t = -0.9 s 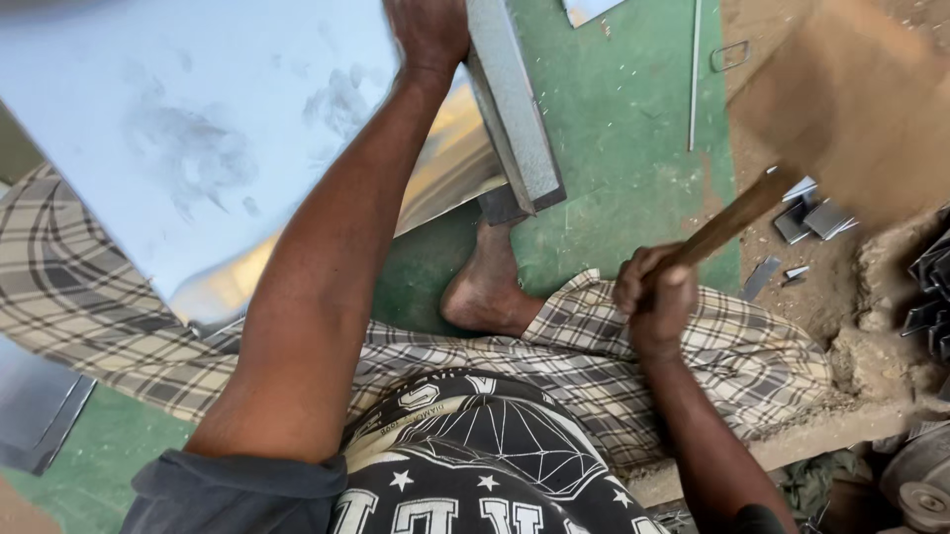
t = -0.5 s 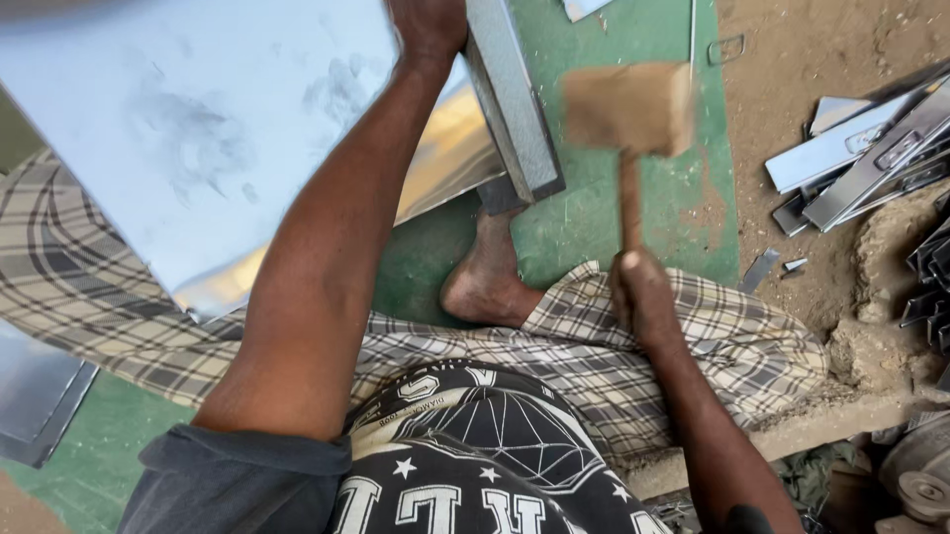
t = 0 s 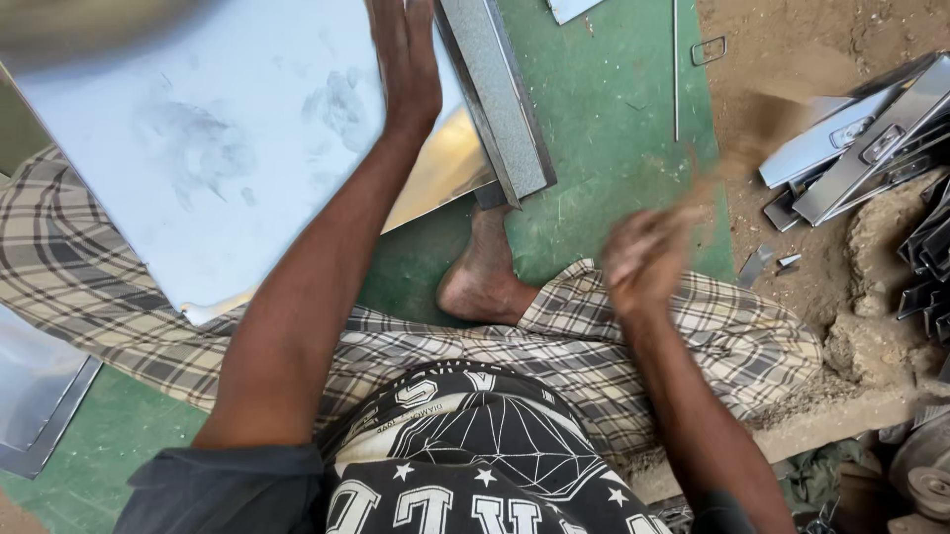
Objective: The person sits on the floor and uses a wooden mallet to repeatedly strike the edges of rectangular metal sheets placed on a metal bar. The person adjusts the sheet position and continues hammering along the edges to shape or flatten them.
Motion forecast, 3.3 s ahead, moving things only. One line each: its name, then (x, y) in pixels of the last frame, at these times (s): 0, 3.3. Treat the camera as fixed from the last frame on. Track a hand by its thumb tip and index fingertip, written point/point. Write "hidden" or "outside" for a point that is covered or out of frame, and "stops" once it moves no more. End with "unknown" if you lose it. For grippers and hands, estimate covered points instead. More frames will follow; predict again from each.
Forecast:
wooden mallet: (742, 148) (650, 110)
right hand: (700, 217)/(656, 235) (499, 117)/(519, 55)

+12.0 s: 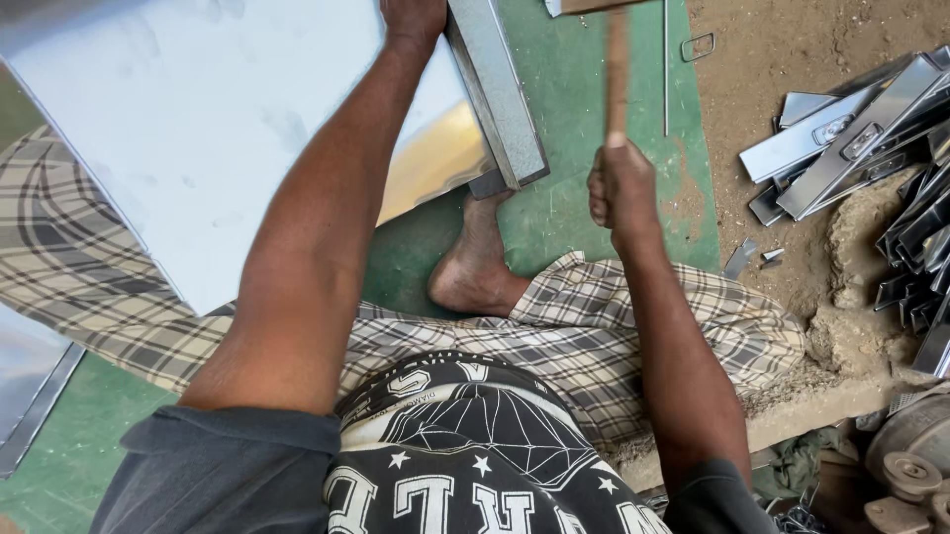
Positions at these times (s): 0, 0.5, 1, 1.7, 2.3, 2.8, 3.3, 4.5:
wooden mallet: (616, 37) (541, 128) (549, 100) (459, 29) (659, 119) (669, 113) stops
grey metal angle bar: hidden (462, 90) (470, 80) (411, 93) (510, 76) (705, 133) (734, 136) (734, 136)
large shiny metal sheet: hidden (206, 117) (215, 106) (223, 85) (233, 73) (273, 62) (204, 42) outside
right hand: (623, 139)/(605, 167) (590, 231)/(593, 254) (567, 216)/(561, 246) (520, 144)/(516, 175) (642, 155)/(668, 139) (693, 154)/(715, 134) (633, 146)/(667, 114) outside

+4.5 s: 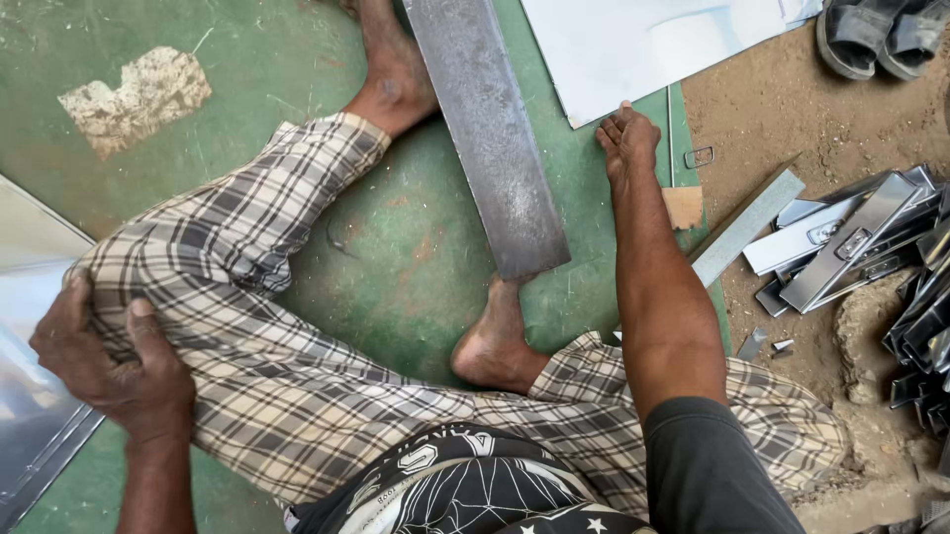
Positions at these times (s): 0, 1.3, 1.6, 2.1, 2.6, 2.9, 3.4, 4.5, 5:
wooden mallet: (683, 209) (683, 209) (683, 209) (683, 209) (683, 209) (683, 209) (683, 209) (600, 232) (596, 178)
grey metal angle bar: (735, 237) (735, 237) (735, 237) (712, 248) (711, 236) (601, 169) (488, 103) (514, 165) (514, 172)
large shiny metal sheet: (653, 37) (669, 34) (390, 121) (307, 144) (315, 164) (315, 164) (275, 153) (287, 160) (279, 163)
left hand: (110, 324)/(64, 304) (151, 288)/(110, 262) (207, 199)/(244, 162) (150, 222)/(131, 214) (291, 227)/(229, 170) (456, 106)/(416, 47) (473, 80)/(438, 33) (470, 80)/(462, 50) (472, 82)/(469, 58)
right hand: (623, 89)/(619, 92) (845, 6)/(835, 9) (422, 288)/(413, 272) (677, 266)/(720, 265) (661, 267)/(688, 269) (583, 255)/(600, 230) (503, 220)/(508, 198) (611, 335)/(595, 356) (601, 291)/(588, 314)

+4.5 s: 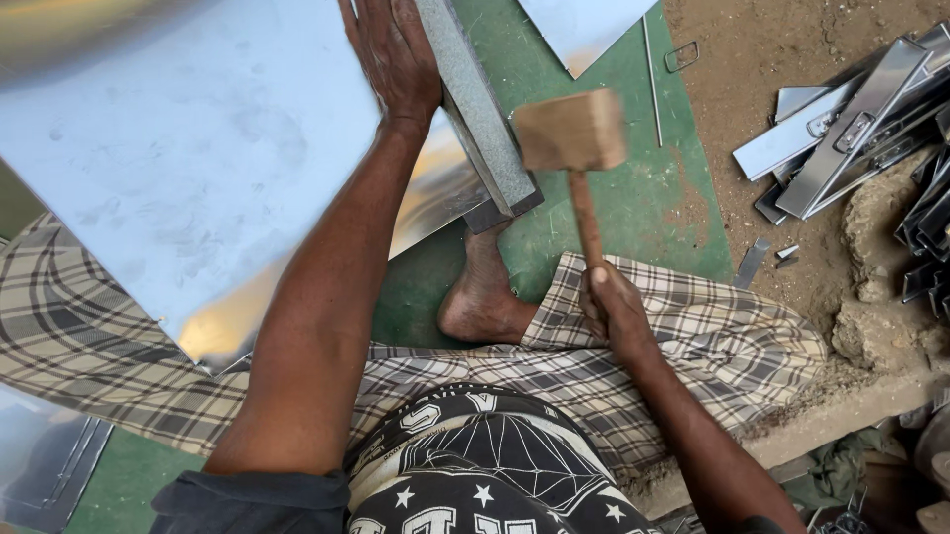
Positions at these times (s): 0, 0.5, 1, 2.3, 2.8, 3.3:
wooden mallet: (574, 160) (561, 98) (552, 28) hidden hidden hidden
grey metal angle bar: (478, 96) (474, 102) (461, 99) (447, 99) (438, 87) hidden
large shiny metal sheet: (215, 133) (206, 139) (205, 143) (191, 145) (189, 149) hidden
right hand: (597, 270)/(585, 292) (581, 225)/(572, 251) (549, 163)/(547, 193) outside/(486, 3) outside outside

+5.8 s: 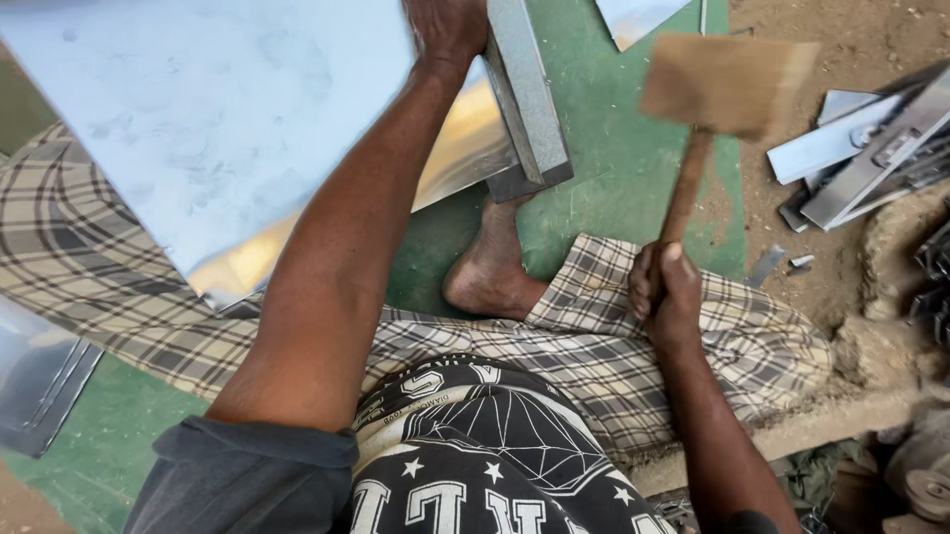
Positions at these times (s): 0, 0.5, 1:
wooden mallet: (710, 119) (538, 138) (660, 121)
grey metal angle bar: hidden (463, 85) (498, 93)
large shiny metal sheet: hidden (250, 107) (265, 90)
right hand: (680, 252)/(648, 271) (601, 237)/(591, 268) (652, 182)/(683, 166)

